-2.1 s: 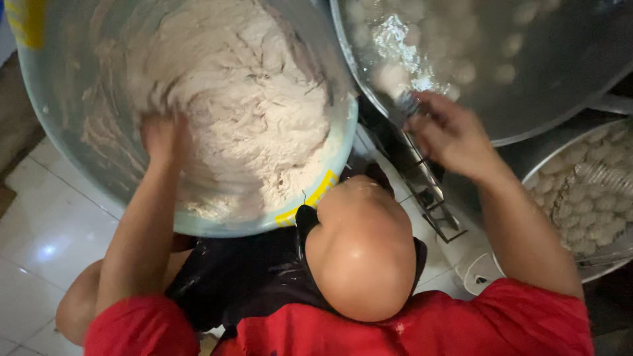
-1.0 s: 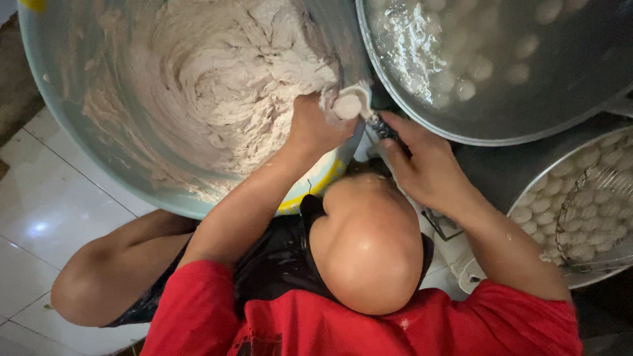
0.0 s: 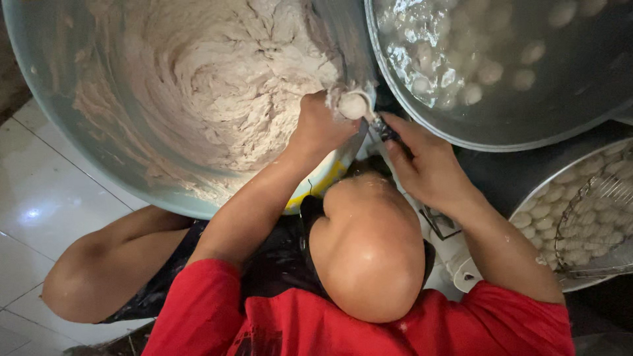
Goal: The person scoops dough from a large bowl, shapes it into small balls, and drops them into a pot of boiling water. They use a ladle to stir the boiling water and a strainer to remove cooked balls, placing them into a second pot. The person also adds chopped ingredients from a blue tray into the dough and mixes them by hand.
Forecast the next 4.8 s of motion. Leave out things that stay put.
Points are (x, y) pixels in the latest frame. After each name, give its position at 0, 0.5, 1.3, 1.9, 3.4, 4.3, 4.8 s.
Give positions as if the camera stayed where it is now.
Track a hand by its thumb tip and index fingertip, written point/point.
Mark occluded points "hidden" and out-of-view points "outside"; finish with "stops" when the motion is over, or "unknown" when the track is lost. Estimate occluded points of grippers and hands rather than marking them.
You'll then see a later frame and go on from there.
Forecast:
white scoop spoon with black handle: (378, 123) (466, 78) (374, 131) (399, 110) (377, 115) (430, 91) (391, 115)
left hand: (359, 113)/(355, 99) (325, 98)/(293, 85) (356, 113)/(346, 97) (342, 96)/(331, 81) (355, 95)/(340, 86) (352, 93)/(337, 82) (342, 101)/(329, 95)
right hand: (390, 144)/(386, 114) (461, 107)/(467, 76) (388, 148)/(378, 122) (406, 131)/(408, 107) (391, 133)/(382, 111) (440, 108)/(437, 91) (404, 138)/(399, 114)

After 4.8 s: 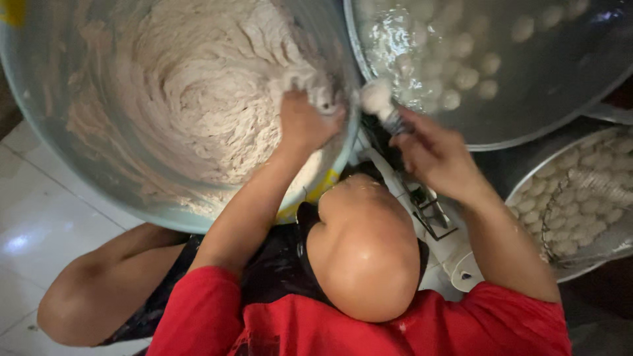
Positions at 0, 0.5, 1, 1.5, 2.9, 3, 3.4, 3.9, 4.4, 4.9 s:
white scoop spoon with black handle: (392, 120) (406, 109) (381, 106) outside (372, 79) (361, 91) (398, 45) outside (346, 78) outside
left hand: (341, 106)/(328, 100) (353, 101)/(339, 87) (327, 80)/(284, 53) (329, 78)/(314, 70) (339, 71)/(326, 58) (343, 79)/(332, 63) (293, 38)/(247, 17) (313, 43)/(286, 28) (332, 61)/(325, 47) (331, 59)/(319, 49)
right hand: (406, 142)/(399, 118) (418, 128)/(417, 102) (398, 122)/(389, 103) (504, 6)/outside (390, 100)/(389, 68) (374, 111)/(372, 77) (410, 57)/(399, 31) outside (366, 95)/(358, 68) outside

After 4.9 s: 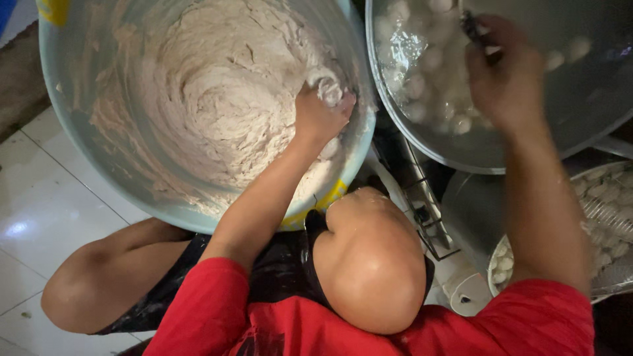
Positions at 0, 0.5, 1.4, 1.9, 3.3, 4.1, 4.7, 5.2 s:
white scoop spoon with black handle: (470, 26) (373, 112) (378, 103) (374, 103) (387, 94) (369, 119) (503, 36) (373, 123)
left hand: (348, 94)/(337, 84) (362, 100)/(354, 87) (344, 95)/(329, 83) (312, 103)/(291, 82) (349, 97)/(317, 88) (357, 99)/(349, 89) (350, 95)/(336, 88) (355, 109)/(350, 97)
right hand: (472, 45)/(477, 18) (389, 128)/(381, 102) (396, 121)/(391, 92) (391, 116)/(380, 96) (405, 107)/(392, 85) (383, 135)/(377, 110) (501, 51)/(505, 24) (383, 141)/(380, 111)

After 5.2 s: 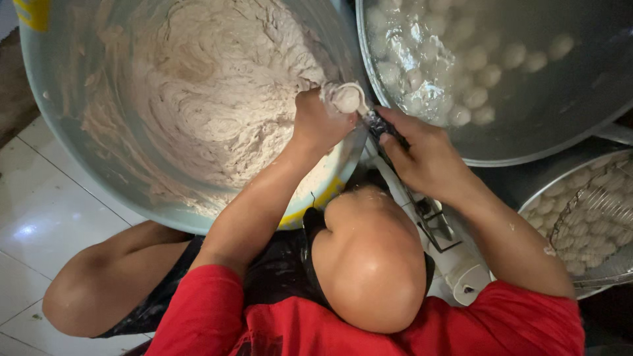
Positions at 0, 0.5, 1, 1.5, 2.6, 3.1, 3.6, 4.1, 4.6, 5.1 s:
white scoop spoon with black handle: (373, 121) (434, 54) (385, 110) (411, 100) (381, 142) (494, 94) (381, 146) (469, 116) (384, 145) (466, 89)
left hand: (356, 105)/(350, 93) (344, 112)/(322, 94) (363, 95)/(354, 89) (333, 69)/(290, 47) (358, 124)/(351, 108) (355, 110)/(342, 98) (366, 132)/(361, 123) (344, 116)/(331, 105) (367, 134)/(360, 121) (326, 92)/(289, 95)
right hand: (384, 138)/(381, 108) (438, 83)/(441, 47) (398, 131)/(397, 102) (426, 116)/(419, 92) (393, 161)/(386, 137) (484, 113)/(492, 85) (389, 164)/(385, 135) (470, 138)/(479, 110) (392, 164)/(391, 134) (464, 112)/(468, 86)

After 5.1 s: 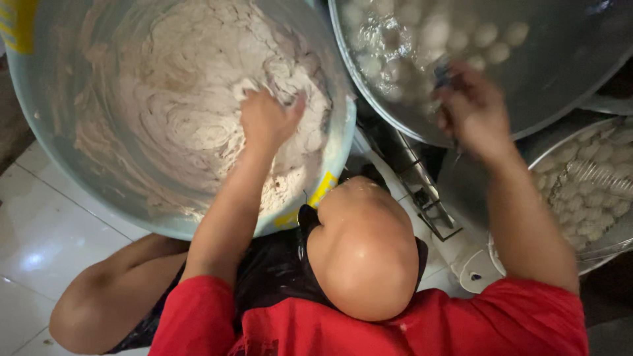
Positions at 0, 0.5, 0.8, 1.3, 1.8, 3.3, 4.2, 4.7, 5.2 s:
white scoop spoon with black handle: (441, 72) (461, 54) (355, 125) (444, 53) (352, 126) (367, 119) (345, 136) (405, 67) outside
left hand: (302, 93)/(266, 100) (330, 103)/(320, 97) (341, 118)/(331, 108) (317, 106)/(296, 94) (336, 117)/(326, 107) (327, 114)/(301, 102) (333, 123)/(327, 116) (285, 118)/(271, 119) (254, 120)/(234, 120)
right hand: (442, 97)/(443, 69) (454, 85)/(454, 69) (370, 144)/(364, 117) (446, 83)/(452, 47) (365, 143)/(361, 116) (383, 132)/(374, 109) (356, 154)/(347, 128) (410, 82)/(399, 63) (428, 29)/outside

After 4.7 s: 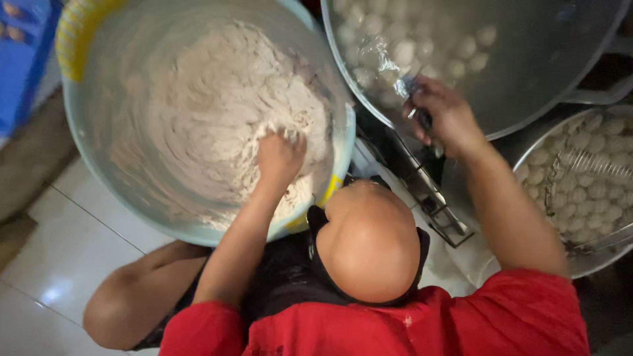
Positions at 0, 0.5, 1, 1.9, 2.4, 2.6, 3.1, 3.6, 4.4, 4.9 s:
white scoop spoon with black handle: (410, 87) (435, 23) (321, 126) (353, 136) stops
wire strainer with wooden handle: (595, 193) (595, 193) (595, 193) outside outside (612, 211) (632, 205) outside outside hidden
batch of cooked meatballs: hidden hidden hidden hidden hidden (576, 166) (616, 179) (632, 204) outside hidden
left hand: (304, 137)/(292, 139) (276, 140)/(259, 140) (274, 139)/(256, 141) (265, 125)/(260, 111) (267, 126)/(251, 124) (268, 127)/(251, 124) (270, 125)/(252, 123) (271, 125)/(258, 120) (266, 136)/(247, 130) (263, 133)/(245, 129)
right hand: (415, 100)/(405, 84) (429, 54)/(434, 25) (341, 132)/(333, 111) (560, 299)/(613, 290) (554, 295)/(563, 276) (547, 269)/(543, 252) (521, 293)/(532, 278) (509, 313)/(539, 285) outside outside

